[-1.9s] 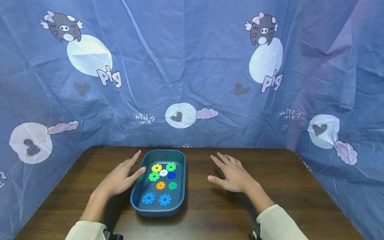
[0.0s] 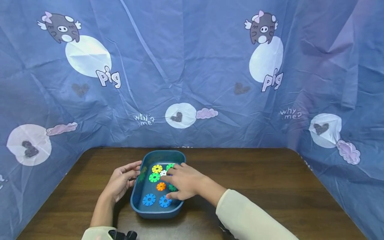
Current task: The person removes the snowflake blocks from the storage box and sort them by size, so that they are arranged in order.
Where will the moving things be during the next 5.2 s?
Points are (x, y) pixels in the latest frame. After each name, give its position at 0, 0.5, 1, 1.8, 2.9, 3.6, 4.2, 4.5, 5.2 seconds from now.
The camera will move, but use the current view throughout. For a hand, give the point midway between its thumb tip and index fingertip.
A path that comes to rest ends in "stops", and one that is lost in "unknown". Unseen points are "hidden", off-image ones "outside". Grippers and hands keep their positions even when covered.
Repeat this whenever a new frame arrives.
large blue snowflake block: (165, 201) (165, 201) (165, 199) (164, 198) (176, 163) (201, 156) (203, 159) stops
right hand: (162, 185) (159, 196) (163, 197) (160, 192) (175, 159) (202, 152) (204, 156) stops

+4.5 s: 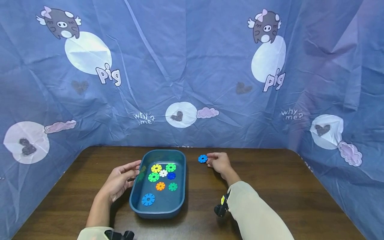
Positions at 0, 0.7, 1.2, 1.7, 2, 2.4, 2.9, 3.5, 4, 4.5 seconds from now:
right hand: (205, 157) (204, 155) (192, 147) (171, 155) (160, 165) (152, 181) (146, 192) (146, 195) (148, 193) (151, 186)

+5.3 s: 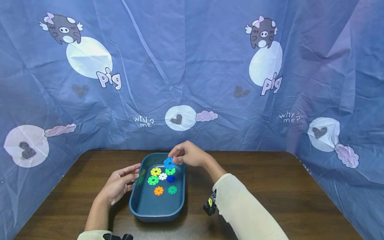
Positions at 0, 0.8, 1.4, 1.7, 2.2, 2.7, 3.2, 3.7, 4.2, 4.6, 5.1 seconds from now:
large blue snowflake block: (170, 163) (200, 151) (212, 160) (210, 161) stops
right hand: (171, 157) (201, 148) (213, 157) (211, 158) (209, 159) (204, 160) (207, 161) (206, 157) (190, 148) (173, 153) (160, 167)

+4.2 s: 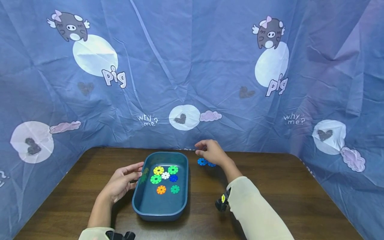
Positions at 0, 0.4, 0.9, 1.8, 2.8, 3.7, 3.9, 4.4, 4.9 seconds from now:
large green snowflake block: (173, 170) (173, 170) (172, 169) hidden (166, 179) (166, 180) (166, 177) (179, 165) (203, 161)
large yellow snowflake block: (159, 171) (159, 171) (159, 171) (154, 180) stops
large green snowflake block: (156, 179) (156, 179) (156, 179) (151, 187) stops
small white snowflake block: (166, 175) (166, 175) (166, 175) (162, 185) (162, 190) stops
small orange snowflake block: (161, 189) (161, 189) (161, 189) (160, 195) (160, 199) stops
small dark blue snowflake block: (173, 178) (173, 178) (173, 178) hidden (175, 185) stops
right hand: (194, 148) (176, 152) (163, 166) (154, 183) (163, 176) (164, 173) (165, 170) (178, 159) (201, 155)

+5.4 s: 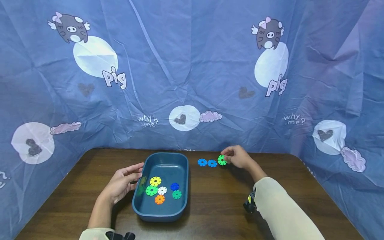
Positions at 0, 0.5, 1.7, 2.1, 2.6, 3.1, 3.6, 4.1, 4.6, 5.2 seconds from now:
right hand: (220, 155) (223, 158) (219, 155) (203, 150) (182, 154) (168, 165) (157, 175) (154, 177) (153, 178) (155, 174)

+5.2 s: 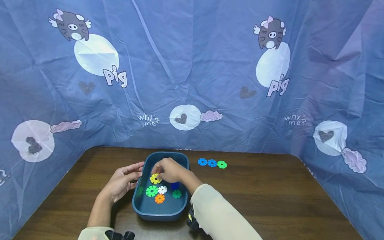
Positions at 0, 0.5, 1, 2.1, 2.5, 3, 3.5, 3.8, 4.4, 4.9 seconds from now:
large yellow snowflake block: (156, 178) (163, 170) (188, 162) (231, 163) (234, 164) (232, 166) stops
right hand: (155, 173) (163, 163) (187, 156) (229, 158) (232, 160) (233, 163) (231, 162) (230, 165) (228, 164) (217, 155)

